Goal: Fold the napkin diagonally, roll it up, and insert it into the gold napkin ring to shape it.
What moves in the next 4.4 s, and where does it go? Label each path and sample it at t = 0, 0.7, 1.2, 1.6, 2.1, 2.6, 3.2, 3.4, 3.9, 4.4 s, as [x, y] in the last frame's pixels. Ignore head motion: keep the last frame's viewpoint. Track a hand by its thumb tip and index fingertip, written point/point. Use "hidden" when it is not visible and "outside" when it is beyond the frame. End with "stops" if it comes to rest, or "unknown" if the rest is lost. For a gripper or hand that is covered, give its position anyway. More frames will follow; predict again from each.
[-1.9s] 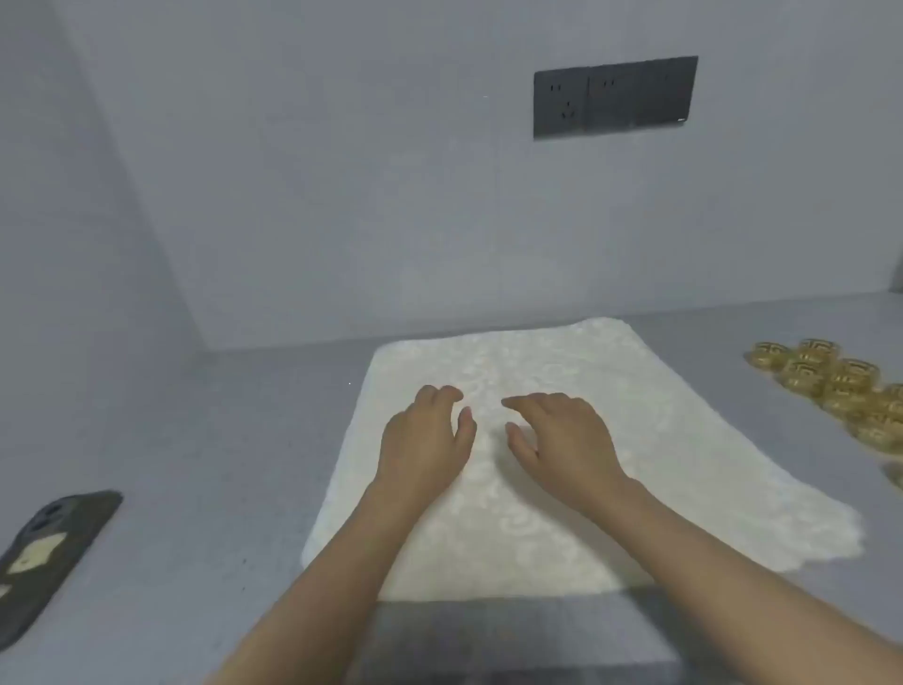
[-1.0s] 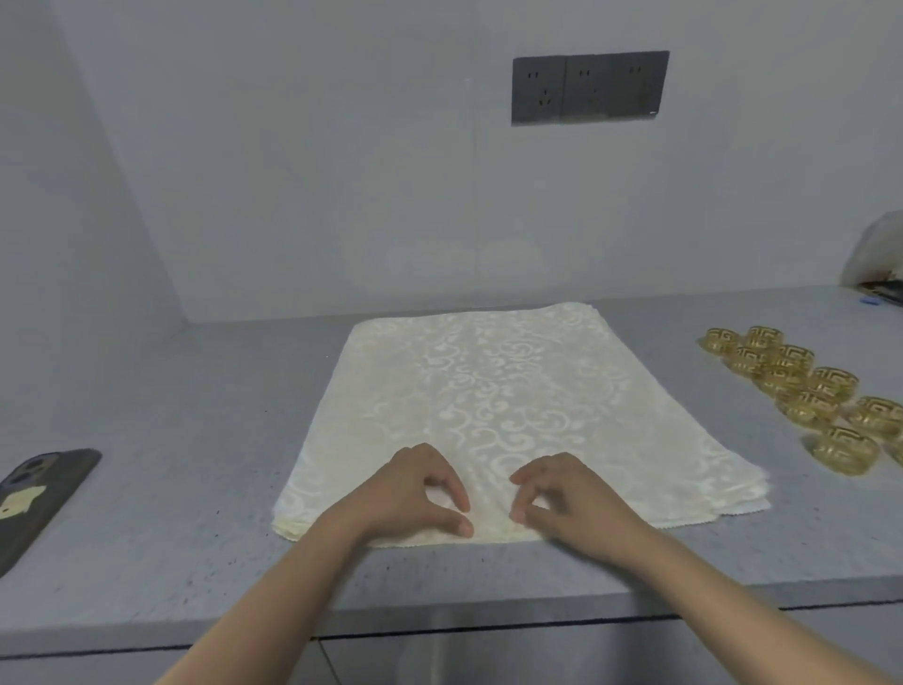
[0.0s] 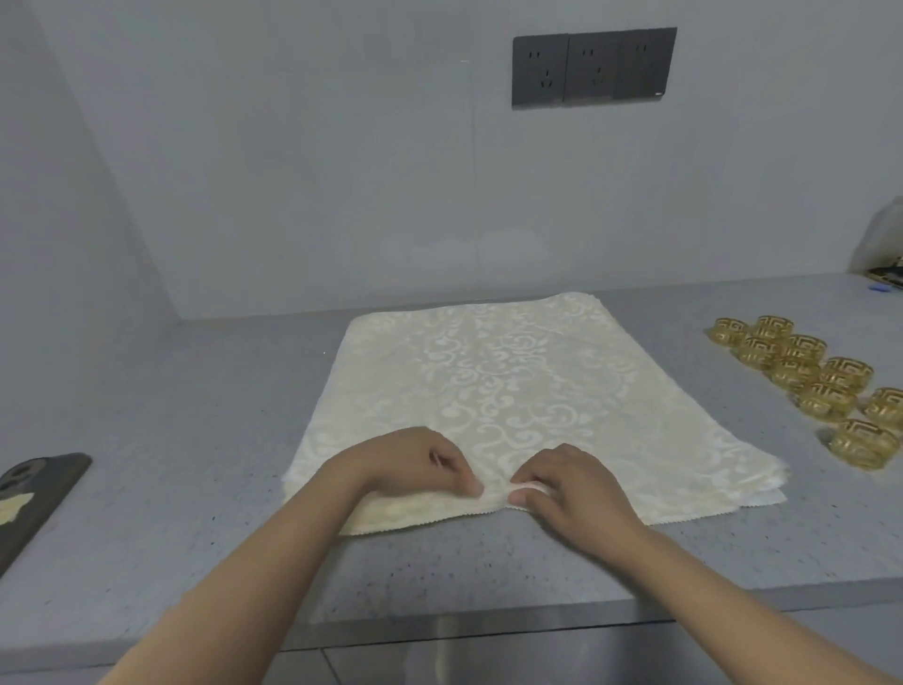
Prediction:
cream patterned cloth napkin: [501, 398] [477, 389] [463, 415] [466, 429] [466, 431] [485, 453] [469, 427] [464, 415] [456, 374] [446, 370]
stack of cream napkins: [501, 410] [474, 399] [455, 419] [449, 348] stops
left hand: [482, 488]/[466, 488] [419, 449]/[411, 446] [473, 464]/[453, 451] [450, 590]/[460, 513] [443, 528]/[436, 527] [420, 439]/[409, 448] [421, 381]/[409, 403] [421, 364]/[408, 381] [422, 328]/[415, 342] [448, 370]/[447, 353]
right hand: [504, 490]/[503, 483] [557, 460]/[548, 446] [614, 465]/[602, 450] [596, 490]/[583, 482] [575, 491]/[578, 497] [569, 432]/[580, 445] [523, 432]/[530, 438] [497, 402]/[502, 389] [478, 320]/[484, 329] [451, 367]/[447, 352]

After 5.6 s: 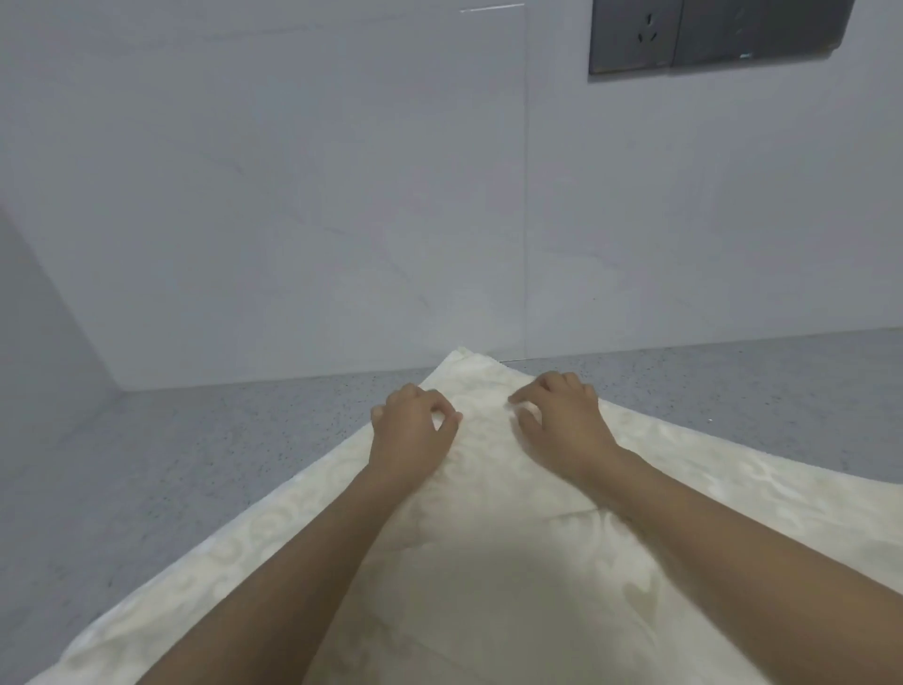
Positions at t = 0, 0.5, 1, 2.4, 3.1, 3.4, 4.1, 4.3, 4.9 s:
cream patterned cloth napkin: [487, 487] [516, 622] outside outside outside outside outside outside [488, 609]
left hand: [457, 408]/[455, 416] [438, 581]/[423, 611] outside [441, 665]/[452, 647] outside outside [440, 607]/[432, 571] [427, 535]/[406, 495] [450, 466]/[449, 456]
right hand: [520, 404]/[508, 400] [594, 560]/[590, 563] outside [633, 642]/[612, 631] outside outside [609, 622]/[590, 578] [580, 530]/[571, 493] [516, 456]/[514, 475]

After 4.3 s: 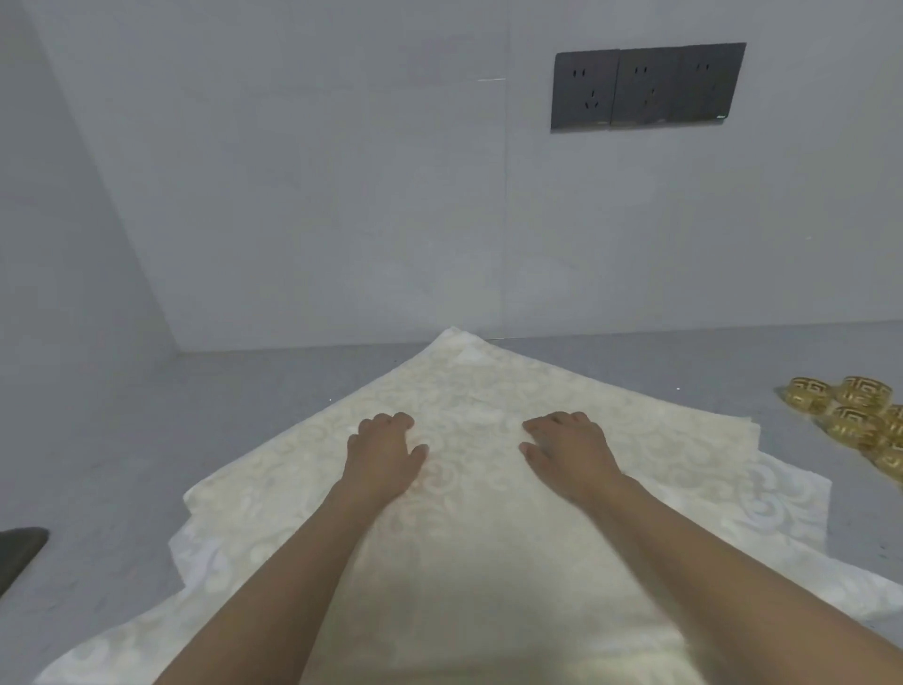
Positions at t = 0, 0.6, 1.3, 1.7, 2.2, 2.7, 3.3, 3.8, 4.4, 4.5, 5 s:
cream patterned cloth napkin: [477, 537] [462, 493] [457, 500] [456, 498] [455, 500] [455, 499] [455, 519] [456, 523] [459, 543] [459, 547] [463, 558]
left hand: [422, 439]/[408, 418] [440, 398]/[439, 392] [443, 398]/[439, 397] [442, 404]/[444, 398] [459, 424]/[449, 423] [458, 430]/[453, 426] [441, 448]/[457, 443] [461, 450]/[449, 438] [457, 468]/[447, 468] [453, 473]/[449, 475] [465, 481]/[449, 486]
right hand: [525, 438]/[523, 419] [487, 396]/[485, 409] [478, 399]/[482, 411] [479, 400]/[474, 398] [462, 419]/[474, 419] [468, 425]/[469, 425] [474, 445]/[468, 443] [467, 442]/[474, 426] [474, 460]/[482, 460] [474, 466]/[486, 467] [474, 480]/[503, 480]

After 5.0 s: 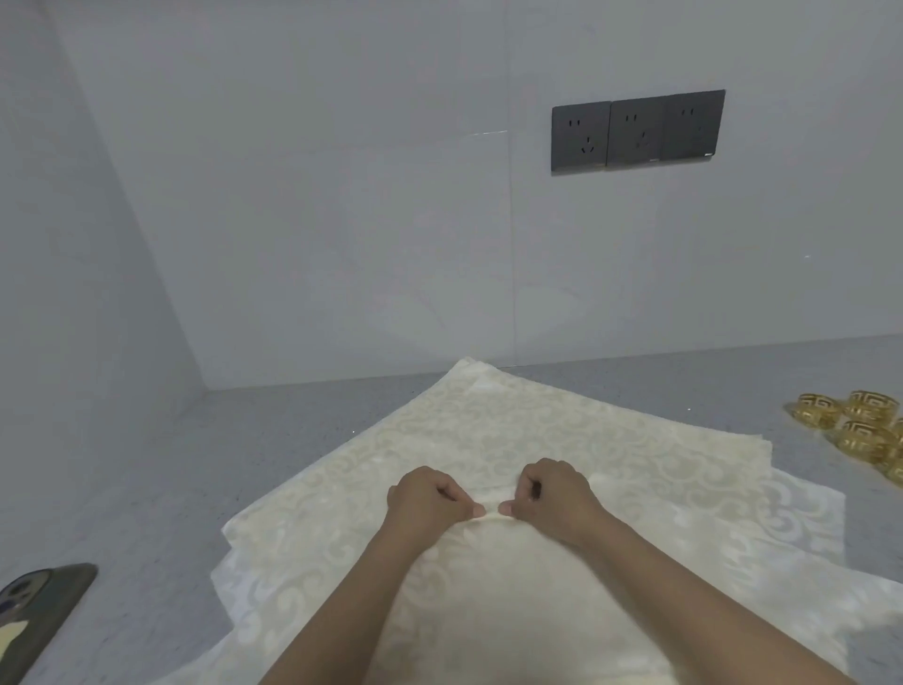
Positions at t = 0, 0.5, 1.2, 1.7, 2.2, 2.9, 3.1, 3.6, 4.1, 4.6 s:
cream patterned cloth napkin: [491, 582] [492, 576] [494, 596] [497, 595] [503, 605] [511, 619] [512, 616] [510, 605] [517, 602] [520, 612]
left hand: [489, 506]/[474, 511] [484, 504]/[471, 502] [472, 517]/[455, 547] [484, 535]/[461, 512] [480, 550]/[473, 556] [480, 569]/[460, 604] [484, 571]/[465, 593] [487, 586]/[465, 560] [494, 605]/[471, 594] [497, 608]/[468, 602]
right hand: [497, 505]/[525, 504] [498, 493]/[506, 488] [518, 508]/[543, 540] [515, 521]/[511, 489] [533, 534]/[531, 541] [532, 579]/[555, 589] [529, 565]/[556, 583] [534, 575]/[536, 546] [543, 578]/[559, 576] [548, 580]/[565, 573]

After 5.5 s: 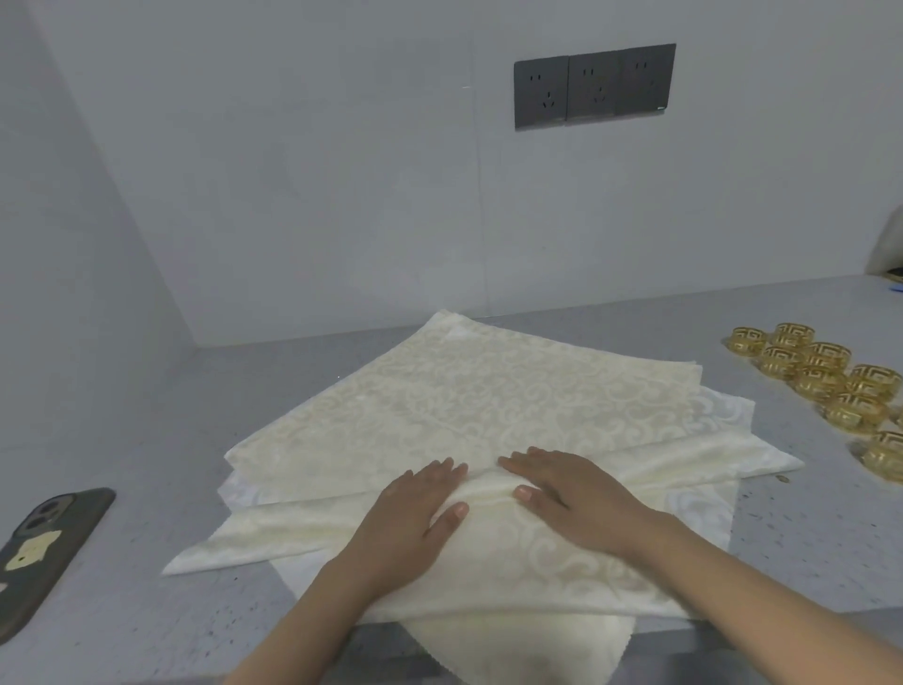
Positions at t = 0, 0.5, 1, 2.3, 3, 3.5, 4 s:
cream patterned cloth napkin: [487, 489] [469, 497] [437, 497] [453, 492] [485, 489] [508, 486] [515, 488]
left hand: [467, 502]/[468, 454] [455, 491]/[468, 464] [423, 492]/[401, 484] [439, 480]/[440, 480] [484, 491]/[465, 485] [488, 512]/[464, 484] [492, 511]/[458, 490]
right hand: [515, 486]/[496, 452] [477, 475]/[465, 482] [446, 491]/[448, 484] [459, 499]/[485, 511] [493, 499]/[496, 463] [539, 468]/[561, 471] [544, 481]/[549, 473]

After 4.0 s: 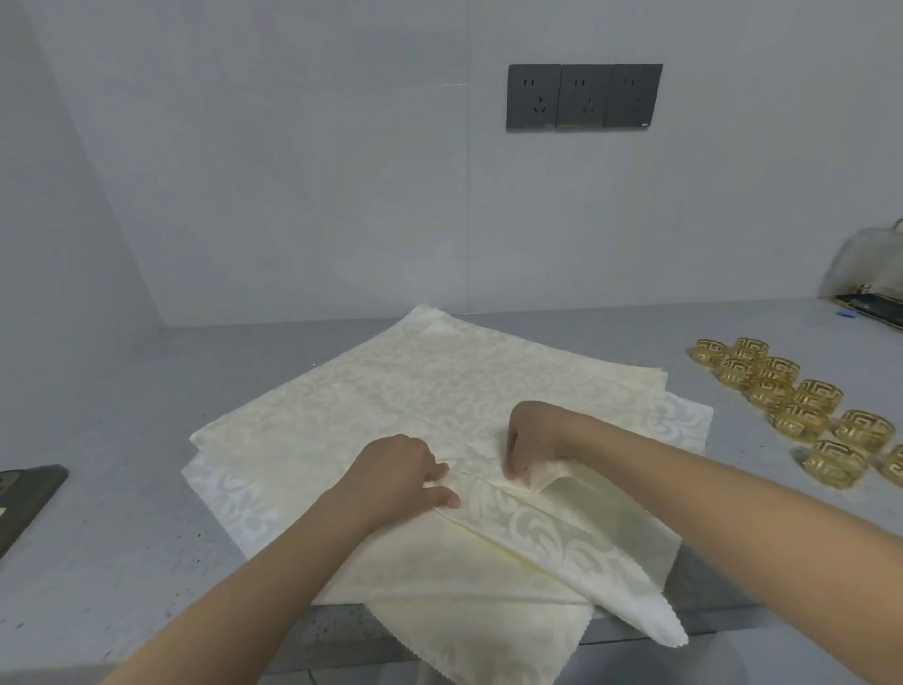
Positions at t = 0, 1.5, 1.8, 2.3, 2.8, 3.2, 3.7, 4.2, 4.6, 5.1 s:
cream patterned cloth napkin: [487, 480] [465, 498] [466, 489] [462, 496] [470, 478] [468, 471] [471, 472] [473, 464] [504, 443] [633, 438]
left hand: [463, 501]/[430, 481] [465, 502]/[448, 459] [459, 483]/[465, 448] [449, 487]/[470, 454] [454, 480]/[472, 449] [454, 464]/[478, 447] [470, 473]/[473, 444] [473, 467]/[480, 438] [490, 442]/[496, 425] [596, 423]/[599, 405]
right hand: [515, 474]/[520, 466] [467, 481]/[475, 477] [471, 458]/[475, 456] [473, 513]/[459, 488] [485, 474]/[467, 462] [485, 475]/[472, 468] [483, 477]/[472, 470] [481, 466]/[474, 460] [525, 434]/[510, 427] [706, 431]/[698, 420]

